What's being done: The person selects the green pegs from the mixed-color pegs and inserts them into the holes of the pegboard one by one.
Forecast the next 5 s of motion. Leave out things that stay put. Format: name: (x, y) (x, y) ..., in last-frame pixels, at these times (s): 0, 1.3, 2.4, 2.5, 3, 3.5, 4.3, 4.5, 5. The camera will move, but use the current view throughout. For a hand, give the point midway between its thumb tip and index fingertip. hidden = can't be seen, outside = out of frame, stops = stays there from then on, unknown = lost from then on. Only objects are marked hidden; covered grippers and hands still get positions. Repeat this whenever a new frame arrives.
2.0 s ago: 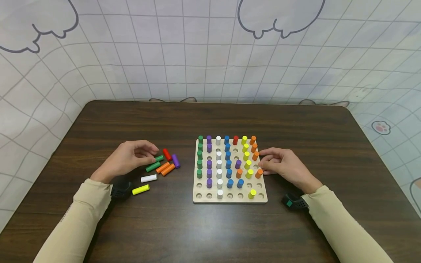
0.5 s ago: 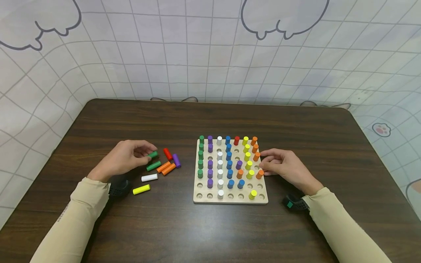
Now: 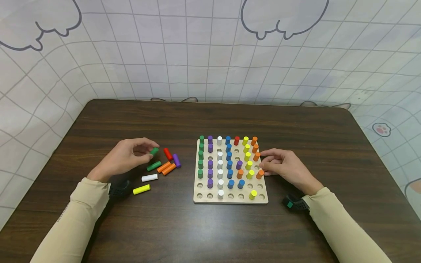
green cylindrical peg: (153, 153) (160, 153) (174, 156) (176, 156) (184, 162) (189, 165) (195, 176) (196, 178) (199, 184)
left hand: (156, 152) (163, 153) (176, 156) (177, 157) (185, 164) (190, 167) (196, 177) (197, 179) (200, 183)

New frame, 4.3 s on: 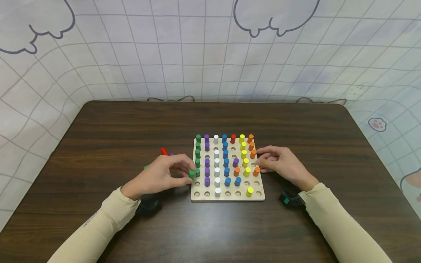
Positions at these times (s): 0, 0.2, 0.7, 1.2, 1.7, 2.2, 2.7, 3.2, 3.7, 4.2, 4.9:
green cylindrical peg: (192, 175) (193, 177) (196, 182) stops
left hand: (193, 176) (194, 178) (197, 182) (197, 180) (197, 181) (196, 181) (192, 179) (175, 165) (159, 158) (156, 161) (154, 160)

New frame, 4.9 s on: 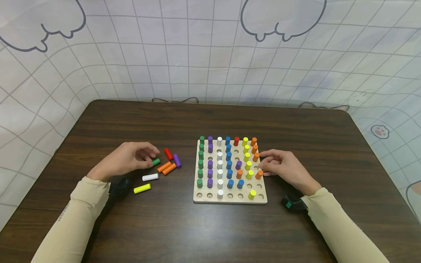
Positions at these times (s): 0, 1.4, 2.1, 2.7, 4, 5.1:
green cylindrical peg: (154, 163) (155, 159) (164, 158) (174, 165) (194, 190) hidden
left hand: (157, 160) (158, 158) (166, 157) (174, 165) (193, 188) unknown

